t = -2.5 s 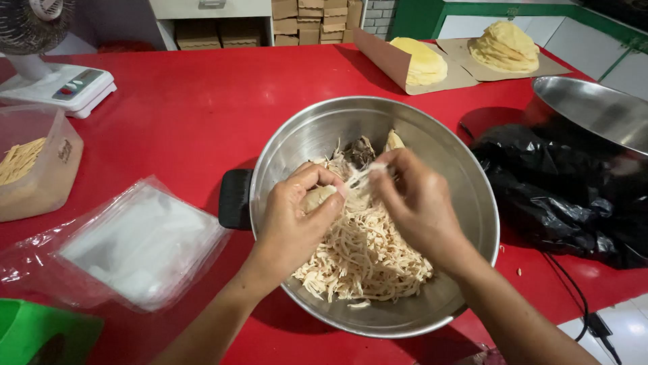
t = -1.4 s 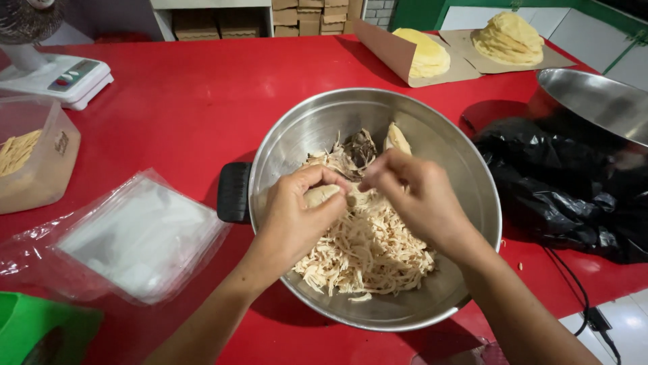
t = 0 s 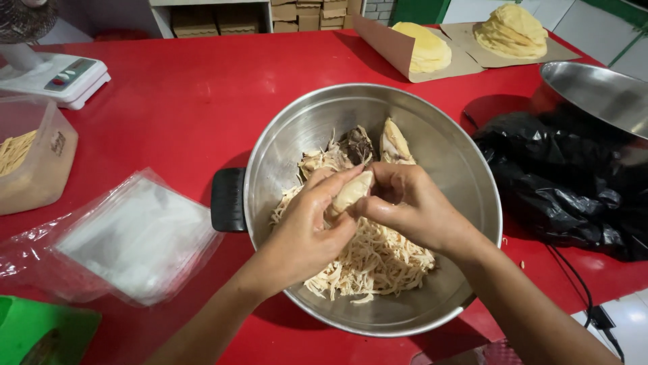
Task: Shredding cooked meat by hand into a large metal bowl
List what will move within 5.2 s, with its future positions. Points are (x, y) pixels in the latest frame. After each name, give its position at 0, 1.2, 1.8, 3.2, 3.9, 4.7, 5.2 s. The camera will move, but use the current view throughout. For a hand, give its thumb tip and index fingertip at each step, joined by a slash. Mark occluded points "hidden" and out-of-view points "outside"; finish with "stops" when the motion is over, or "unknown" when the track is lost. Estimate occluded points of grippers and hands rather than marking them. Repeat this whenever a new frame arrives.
piece of cooked chicken: (350, 193) (357, 185) (350, 194) (328, 194) (327, 197) (312, 182) (321, 193)
left hand: (354, 219)/(368, 168) (345, 204)/(357, 168) (345, 217)/(358, 212) (363, 204)/(357, 201) (356, 193)/(354, 192) (341, 176)/(339, 169) (351, 191)/(351, 186)
right hand: (347, 209)/(355, 205) (350, 202)/(365, 196) (385, 162)/(398, 164) (363, 188)/(373, 170) (363, 184)/(369, 180) (405, 149)/(393, 141) (359, 179)/(356, 174)

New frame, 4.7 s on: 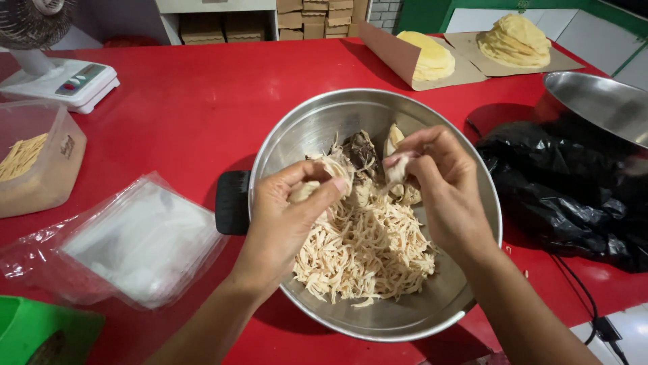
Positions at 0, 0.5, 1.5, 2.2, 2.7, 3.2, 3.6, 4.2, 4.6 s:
piece of cooked chicken: (316, 188) (325, 199) (330, 200) (330, 203) (325, 198) (331, 203) (324, 204) (317, 201) (327, 206)
left hand: (345, 182)/(343, 175) (355, 197)/(354, 192) (360, 201)/(351, 200) (364, 210)/(356, 206) (354, 188)/(357, 189) (357, 203)/(357, 201) (349, 197)/(352, 200) (337, 197)/(346, 201) (339, 194)/(344, 203)
right hand: (408, 156)/(396, 148) (362, 185)/(360, 181) (368, 182)/(367, 167) (366, 185)/(366, 186) (375, 169)/(366, 167) (372, 187)/(371, 188) (380, 174)/(366, 173) (399, 165)/(400, 156) (355, 193)/(353, 190)

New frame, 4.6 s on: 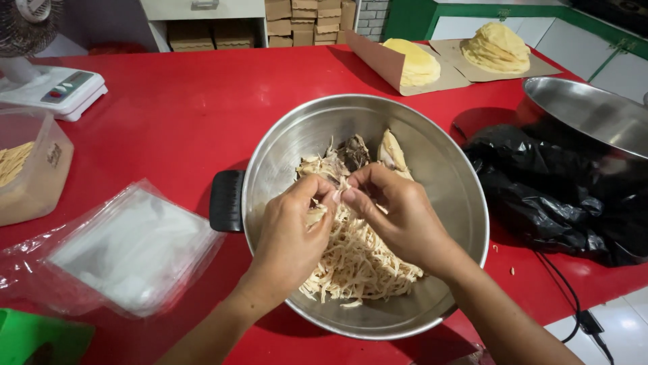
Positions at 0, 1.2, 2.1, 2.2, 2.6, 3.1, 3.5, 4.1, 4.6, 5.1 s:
piece of cooked chicken: (320, 208) (324, 209) (318, 190) (326, 191) (304, 181) (314, 190) (315, 194) (319, 200) (321, 201) (326, 207)
left hand: (332, 196)/(337, 204) (351, 209)/(346, 211) (348, 192)/(324, 172) (349, 196)/(335, 174) (308, 184)/(307, 157) (345, 184)/(340, 181) (341, 192)/(335, 188) (340, 194)/(336, 198) (339, 201)/(339, 204) (343, 204)/(345, 206)
right hand: (348, 195)/(346, 192) (378, 176)/(371, 165) (338, 216)/(340, 211) (347, 201)/(347, 208) (387, 152)/(380, 158) (351, 187)/(346, 194) (352, 188)/(354, 185) (351, 194)/(356, 190) (353, 193)/(358, 180) (370, 177)/(365, 173)

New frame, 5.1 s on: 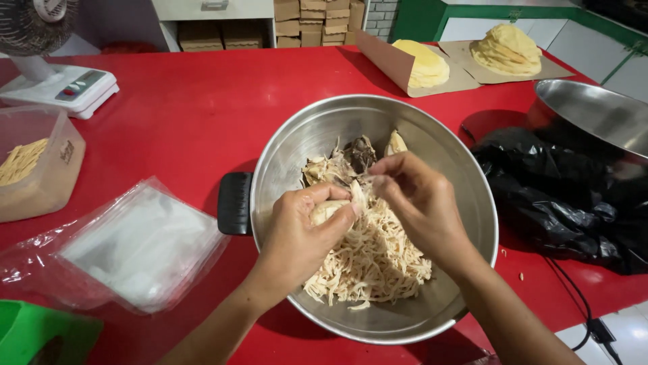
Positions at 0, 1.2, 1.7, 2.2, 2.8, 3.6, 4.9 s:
right hand: (377, 180)/(372, 176) (374, 182)/(365, 184) (368, 197)/(370, 193) (358, 201)/(362, 196) (358, 194)/(358, 192) (358, 198)/(359, 192) (380, 178)/(372, 184)

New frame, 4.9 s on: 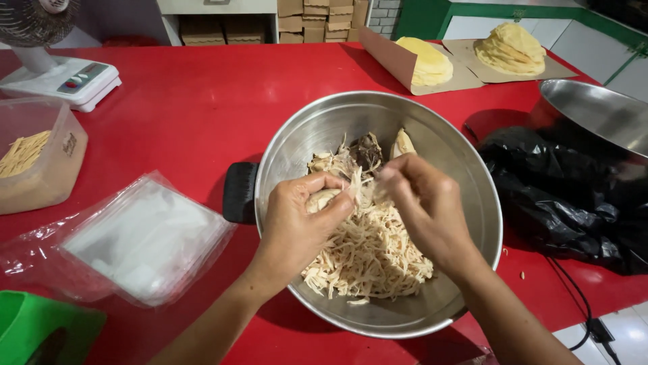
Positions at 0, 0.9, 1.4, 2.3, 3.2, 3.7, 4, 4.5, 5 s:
piece of cooked chicken: (326, 199) (342, 205) (331, 202) (330, 212) (343, 198) (356, 205) (345, 192) (361, 187) (366, 192)
left hand: (349, 195)/(356, 198) (353, 207)/(367, 210) (344, 196)/(355, 203) (328, 190)/(341, 175) (341, 201)/(355, 201) (345, 214)/(367, 220) (343, 203)/(366, 188) (354, 217)/(368, 184) (358, 212)/(368, 182)
right hand: (385, 173)/(376, 180) (388, 180)/(389, 179) (365, 188)/(371, 188) (372, 176)/(364, 175) (362, 191)/(360, 170) (376, 189)/(370, 179) (377, 171)/(373, 185) (370, 203)/(374, 195) (376, 200)/(372, 200)

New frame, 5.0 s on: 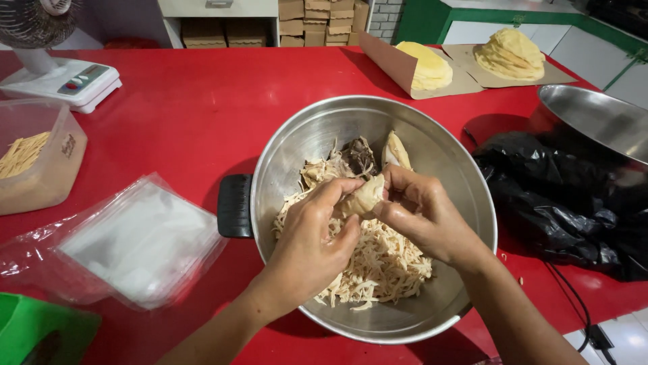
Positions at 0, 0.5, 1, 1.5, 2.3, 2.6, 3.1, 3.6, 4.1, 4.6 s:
piece of cooked chicken: (364, 197) (345, 193) (365, 187) (374, 134) (330, 168) (327, 163) (312, 169) (307, 154) (325, 160) (317, 159)
left hand: (355, 217)/(366, 188) (350, 201)/(356, 173) (341, 210)/(363, 187) (367, 150)/(367, 130) (346, 181)/(343, 160) (348, 176)/(341, 157) (332, 171)/(321, 162) (329, 163)/(319, 146) (349, 168)/(337, 156) (343, 166)/(337, 165)
right hand: (374, 205)/(370, 205) (355, 211)/(356, 184) (381, 186)/(372, 174) (397, 136)/(391, 125) (350, 163)/(349, 167) (343, 154)/(346, 160) (350, 139)/(348, 140) (329, 163)/(331, 149) (339, 163)/(345, 151) (354, 149)/(355, 131)

